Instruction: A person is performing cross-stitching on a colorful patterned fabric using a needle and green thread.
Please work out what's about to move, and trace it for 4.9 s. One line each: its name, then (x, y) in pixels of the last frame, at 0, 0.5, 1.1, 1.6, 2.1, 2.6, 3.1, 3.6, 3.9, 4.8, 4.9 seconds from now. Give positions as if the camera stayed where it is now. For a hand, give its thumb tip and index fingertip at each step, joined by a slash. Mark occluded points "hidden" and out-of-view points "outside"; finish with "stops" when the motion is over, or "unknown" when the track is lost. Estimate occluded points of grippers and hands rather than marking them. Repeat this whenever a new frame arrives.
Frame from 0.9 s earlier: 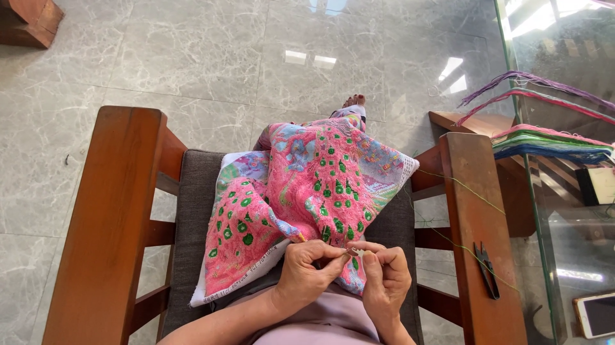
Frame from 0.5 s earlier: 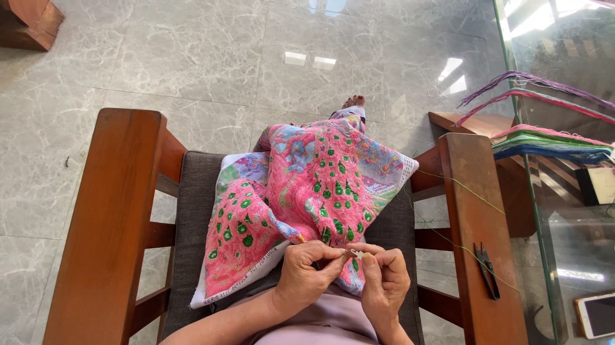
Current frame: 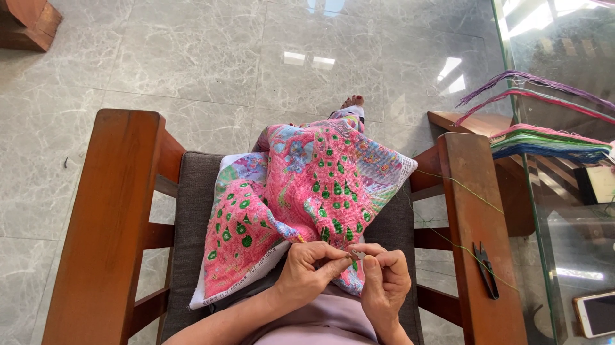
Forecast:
small white needle threader: (357, 255) (357, 256) (353, 260) (351, 262) (332, 262) (336, 262) (350, 258) stops
sewing needle: (349, 254) (349, 254) (343, 245) (352, 251) (336, 245) (339, 246) (346, 245) stops
green embroidery thread: hidden hidden hidden hidden (325, 258) (329, 260) (345, 256) stops
left hand: (351, 261)/(351, 262) (350, 260)/(349, 263) (352, 268)/(348, 272) (327, 265)/(323, 245) (325, 266)/(323, 267) (329, 267)/(328, 267) (343, 267)/(346, 260) (349, 259)/(350, 256) (348, 258)/(345, 259) stops
right hand: (371, 259)/(372, 267) (370, 259)/(371, 268) (366, 260)/(370, 269) (363, 263)/(369, 274) (342, 266)/(349, 274) (346, 265)/(354, 274) (358, 266)/(366, 274) stops

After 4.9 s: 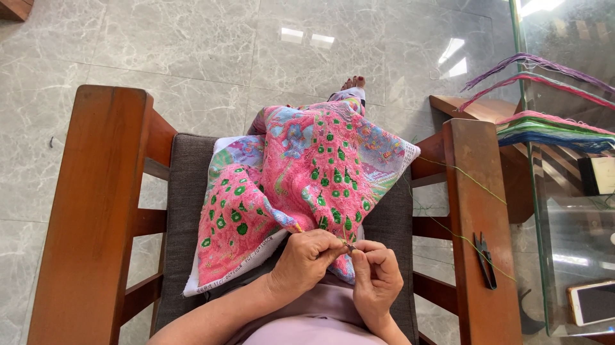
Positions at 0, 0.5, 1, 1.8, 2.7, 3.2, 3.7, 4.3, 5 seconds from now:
small white needle threader: (351, 248) (353, 250) (402, 235) (474, 212) stops
left hand: (347, 249)/(342, 253) (346, 245)/(344, 247) (339, 248)/(338, 252) (332, 244)/(343, 238) (346, 235)/(352, 233) (349, 245)/(354, 235) (347, 243)/(347, 239) (346, 243)/(344, 238) (336, 233)/(345, 221)
right hand: (358, 253)/(361, 264) (359, 258)/(362, 267) (489, 257)/(490, 267) (387, 238)/(383, 230) (357, 242)/(353, 234) (361, 250)/(357, 237) (359, 248)/(355, 235) (361, 247)/(352, 235) (356, 242)/(349, 233)

